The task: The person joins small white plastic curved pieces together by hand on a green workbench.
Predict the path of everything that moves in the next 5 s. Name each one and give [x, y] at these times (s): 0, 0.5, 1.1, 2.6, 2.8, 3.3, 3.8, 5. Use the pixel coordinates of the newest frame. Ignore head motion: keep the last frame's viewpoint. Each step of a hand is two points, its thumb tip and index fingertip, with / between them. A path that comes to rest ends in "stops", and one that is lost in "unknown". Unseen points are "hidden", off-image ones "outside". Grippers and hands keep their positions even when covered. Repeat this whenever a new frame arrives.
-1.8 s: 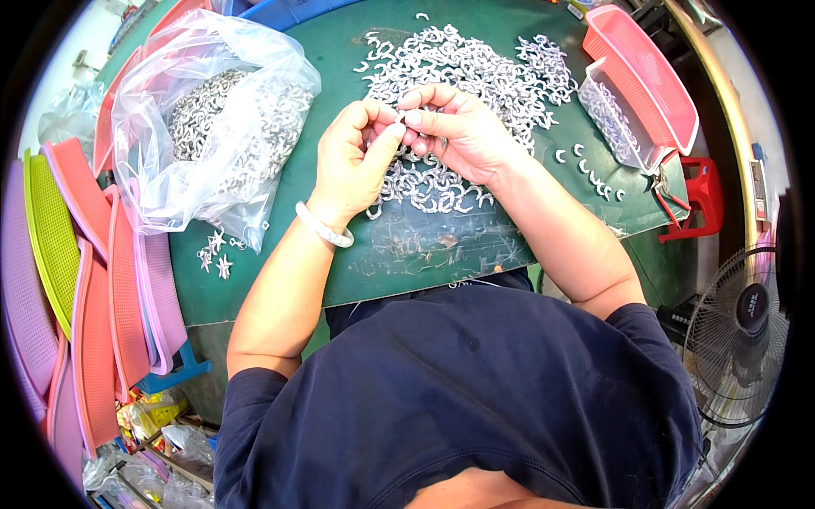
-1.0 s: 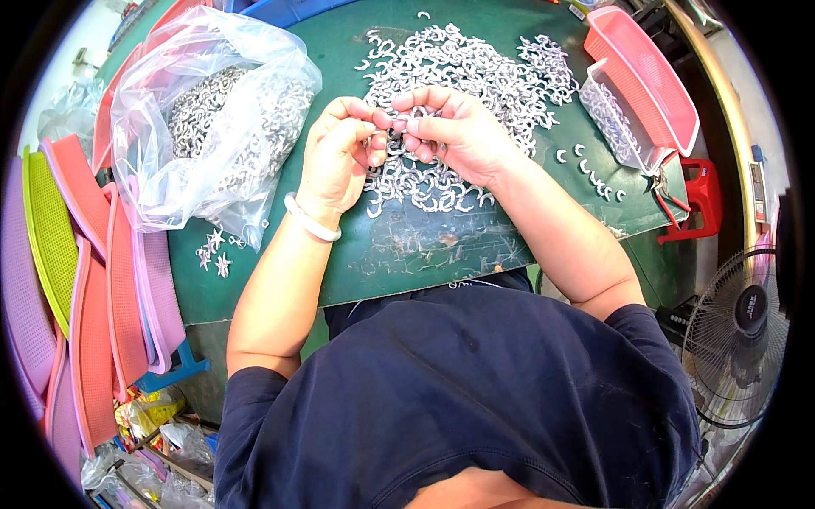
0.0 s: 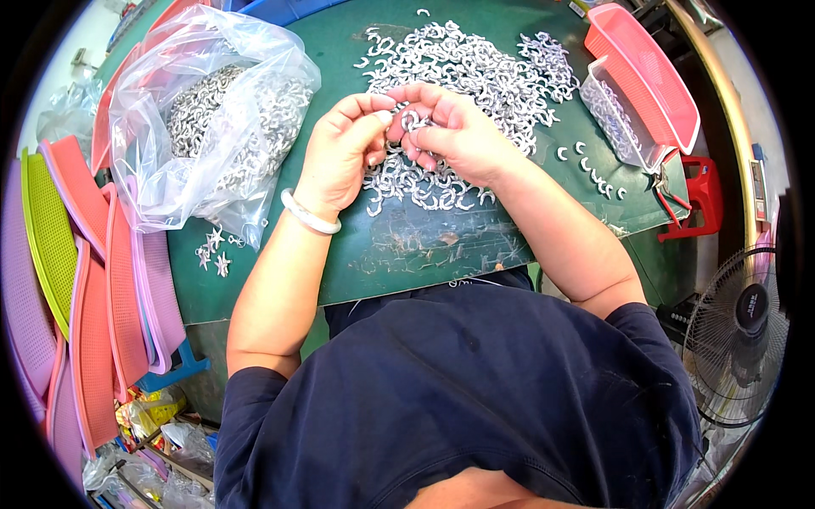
left hand: [385, 115]/[391, 112] [385, 116]/[389, 113] [397, 134]/[406, 113] [382, 112]/[386, 110] [370, 109]/[377, 105] [407, 117]/[405, 124] [401, 123]/[403, 114] [394, 116]/[399, 100]
right hand: [412, 137]/[388, 101] [412, 142]/[384, 104] [416, 135]/[389, 100] [416, 144]/[386, 106] [416, 140]/[387, 102] [413, 140]/[387, 86] [414, 136]/[389, 76] [413, 110]/[406, 93]

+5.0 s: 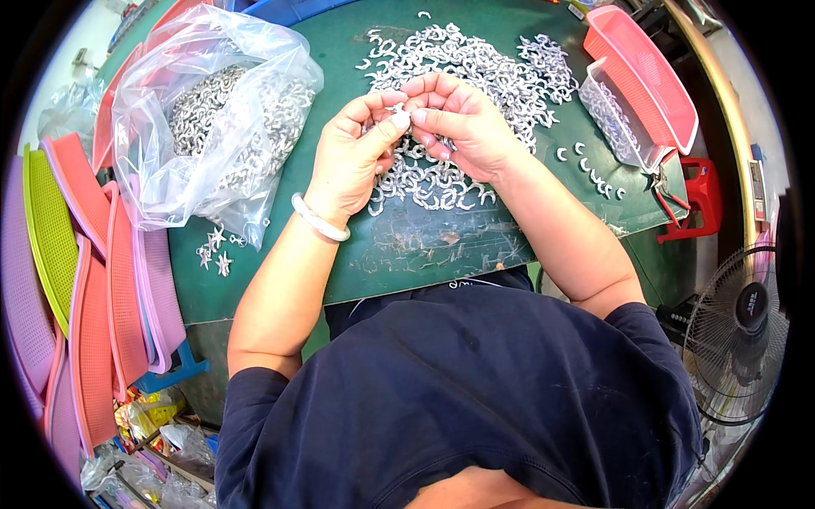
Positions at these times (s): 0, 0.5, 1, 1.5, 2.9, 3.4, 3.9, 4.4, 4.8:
handful of small white curved pieces: [410, 120] [434, 139] [435, 146] [436, 143] [436, 149] [439, 150] [382, 147] [376, 145] [371, 144]
left hand: [396, 117]/[401, 101] [406, 129]/[410, 120] [413, 133]/[415, 128] [392, 117]/[401, 115] [392, 113]/[400, 115] [425, 149]/[429, 140] [396, 113]/[399, 119] [430, 143]/[434, 123] [414, 129]/[415, 121]
right hand: [414, 111]/[407, 94] [435, 74]/[402, 100] [438, 78]/[389, 99] [447, 70]/[394, 95] [440, 73]/[394, 88] [436, 74]/[396, 89] [451, 62]/[403, 90] [465, 63]/[408, 89] [462, 62]/[408, 89]

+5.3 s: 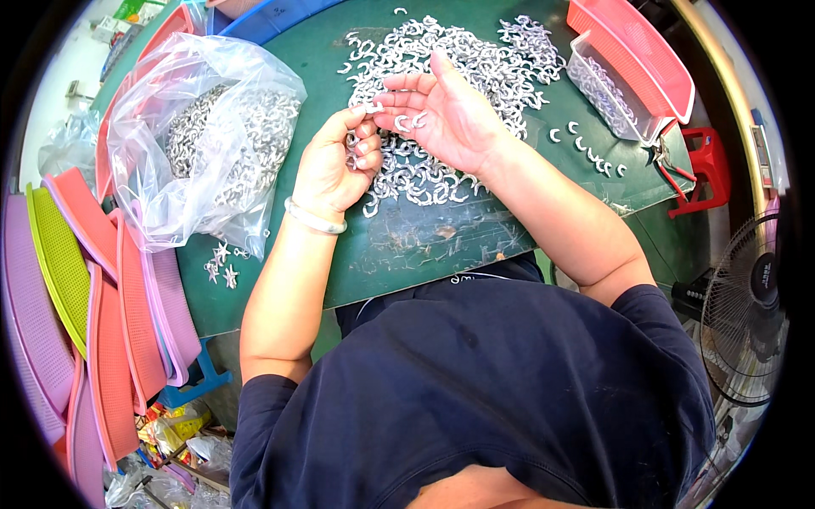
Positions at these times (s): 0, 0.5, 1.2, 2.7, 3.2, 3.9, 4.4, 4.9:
handful of small white curved pieces: [353, 146] [373, 134] [378, 140] [387, 166] [360, 140] [350, 152] [158, 129] hidden
left hand: [359, 109]/[366, 114] [406, 121]/[397, 127] [398, 128]/[391, 128] [403, 132]/[418, 128] [394, 118]/[388, 124] [383, 132]/[373, 130] [175, 109]/[164, 111] [215, 127]/[206, 131]
right hand: [441, 49]/[386, 84] [427, 74]/[393, 68] [415, 109]/[386, 66] [546, 51]/[531, 8] [386, 99]/[366, 60] [417, 101]/[401, 72] [430, 154]/[414, 110] [433, 130]/[425, 113]

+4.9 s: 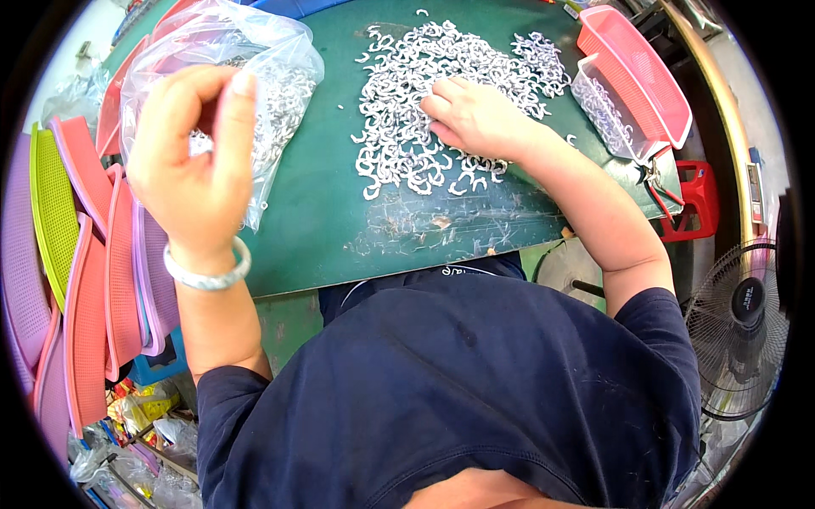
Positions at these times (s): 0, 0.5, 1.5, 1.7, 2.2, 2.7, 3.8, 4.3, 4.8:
handful of small white curved pieces: hidden [466, 68] [433, 90] [434, 90] [435, 88] [433, 90] [431, 95] [428, 95] [422, 104]
left hand: [249, 78]/[240, 80] [375, 104]/[371, 111] [423, 121]/[432, 115] [414, 113]/[423, 109] [435, 126]/[426, 120] [428, 127]/[418, 124] [430, 120]/[421, 114] [420, 108]/[416, 100] [408, 104]/[411, 109]
right hand: [439, 126]/[434, 109] [458, 50]/[437, 53] [467, 53]/[418, 67] [469, 52]/[420, 65] [472, 51]/[424, 63] [466, 52]/[429, 67] [461, 55]/[419, 71] [454, 57]/[416, 73] [440, 65]/[407, 76]

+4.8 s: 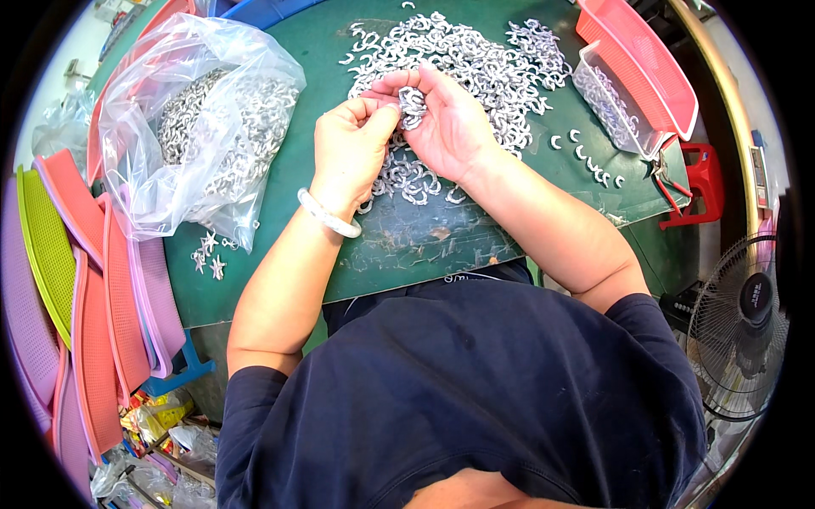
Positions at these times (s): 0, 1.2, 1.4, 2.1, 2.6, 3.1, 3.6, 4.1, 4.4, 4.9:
handful of small white curved pieces: [411, 107] [404, 99] [408, 101] [413, 94] [410, 93] [403, 94] [401, 101] [411, 90] [406, 93] [399, 95]
left hand: [397, 108]/[400, 113] [378, 106]/[378, 99] [396, 112]/[389, 97] [392, 116]/[391, 99] [399, 117]/[401, 112] [382, 103]/[379, 94] [383, 110]/[378, 108] [357, 111]/[360, 101] [391, 102]/[392, 97] [367, 100]/[368, 97]
right hand: [429, 63]/[393, 78] [416, 89]/[397, 74] [414, 90]/[397, 74] [427, 82]/[406, 67] [425, 78]/[404, 70] [414, 86]/[395, 71] [407, 93]/[389, 70] [413, 92]/[393, 58] [402, 112]/[381, 71] [402, 112]/[383, 67]

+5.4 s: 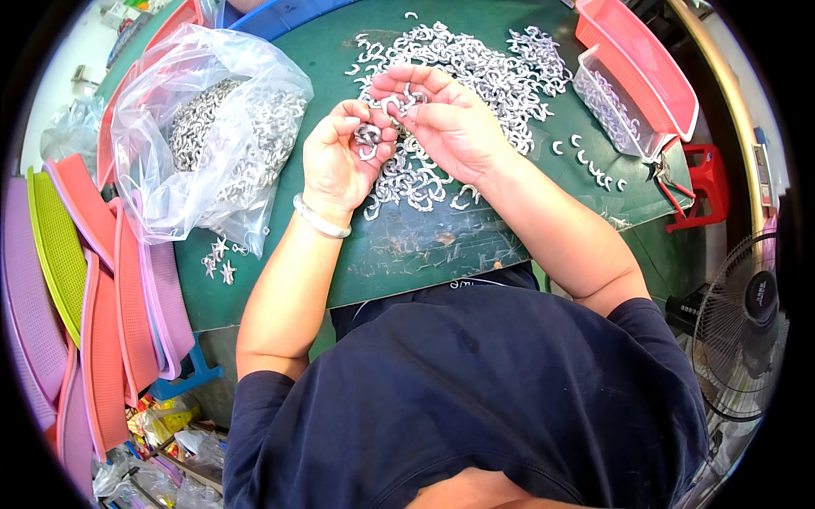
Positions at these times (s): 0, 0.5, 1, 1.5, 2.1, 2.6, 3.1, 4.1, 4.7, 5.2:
handful of small white curved pieces: [407, 101] [411, 101] [410, 100] [405, 102] [405, 116] [361, 141] stops
left hand: [356, 106]/[364, 110] [387, 115]/[381, 108] [394, 118]/[387, 100] [382, 115]/[387, 107] [388, 118]/[388, 106] [361, 108]/[368, 111] [366, 107]/[376, 109] [356, 110]/[369, 115] [366, 112]/[377, 108] [363, 119]/[377, 97]

